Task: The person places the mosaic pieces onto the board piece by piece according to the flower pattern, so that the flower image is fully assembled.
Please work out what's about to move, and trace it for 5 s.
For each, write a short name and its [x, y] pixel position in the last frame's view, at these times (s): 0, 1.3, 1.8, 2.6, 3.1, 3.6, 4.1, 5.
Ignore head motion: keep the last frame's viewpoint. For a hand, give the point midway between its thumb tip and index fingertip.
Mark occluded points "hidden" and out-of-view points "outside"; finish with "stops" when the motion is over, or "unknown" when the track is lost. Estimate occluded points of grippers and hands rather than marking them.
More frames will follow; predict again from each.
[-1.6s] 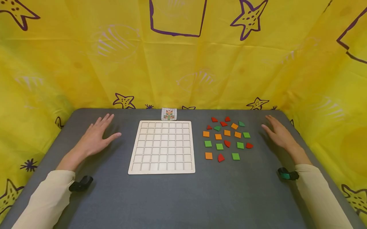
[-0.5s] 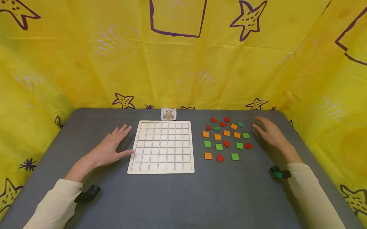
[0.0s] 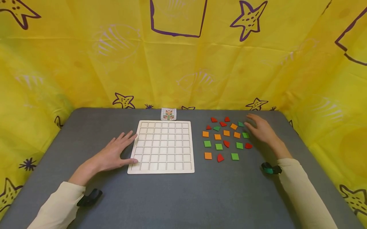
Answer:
red quarter-circle tile: [214, 120] [214, 120] [214, 120] [213, 118] [210, 120] [203, 121] [193, 122] [173, 129]
left hand: [134, 149] [135, 158] unknown
right hand: [246, 119] [221, 116] [212, 118] [210, 119] [208, 117] [200, 118] [189, 120] [168, 127]

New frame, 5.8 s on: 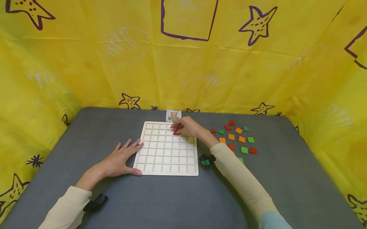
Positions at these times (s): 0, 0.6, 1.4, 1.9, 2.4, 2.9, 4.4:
red triangle tile: [213, 131] [213, 131] [213, 131] [213, 131] [213, 131] [213, 130] [199, 127]
right hand: [171, 132] [172, 131] [198, 126] [210, 128] [210, 130] [210, 129] [195, 126]

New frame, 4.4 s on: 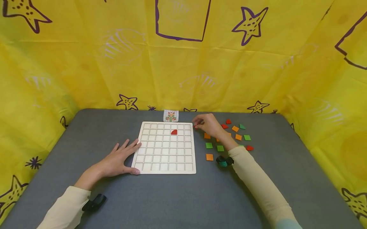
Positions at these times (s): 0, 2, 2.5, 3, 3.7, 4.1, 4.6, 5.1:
red triangle tile: [196, 126] [166, 131] stops
right hand: [192, 125] [162, 130] [162, 129] [166, 127] [190, 122] [206, 122] [220, 125] [221, 126]

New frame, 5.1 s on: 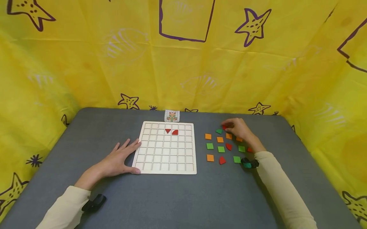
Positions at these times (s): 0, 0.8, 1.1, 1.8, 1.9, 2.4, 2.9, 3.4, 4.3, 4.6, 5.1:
red quarter-circle tile: [225, 127] [225, 127] [222, 126] [209, 127] [207, 127] [195, 128] [181, 128] [169, 129] [160, 131] stops
right hand: [222, 127] [221, 125] [220, 124] [205, 124] [203, 124] [190, 125] [176, 124] [164, 125] [154, 128] stops

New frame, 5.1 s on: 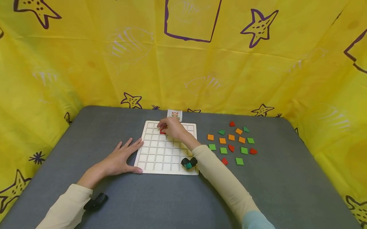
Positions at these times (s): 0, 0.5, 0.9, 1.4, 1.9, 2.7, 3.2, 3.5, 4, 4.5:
right hand: [157, 130] [158, 128] [168, 126] [188, 124] [211, 127] [236, 131] [237, 132] [237, 132] [236, 131] [229, 129]

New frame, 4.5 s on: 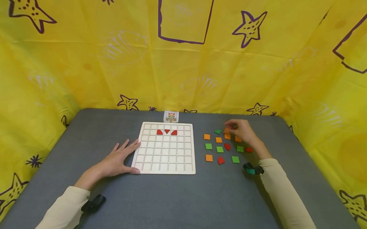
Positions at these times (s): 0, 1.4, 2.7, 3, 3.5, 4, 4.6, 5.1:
orange square tile: [228, 131] [199, 131] [167, 137] stops
right hand: [224, 128] [195, 129] [162, 135] [161, 136] [161, 137] [160, 138] [171, 134] [191, 132]

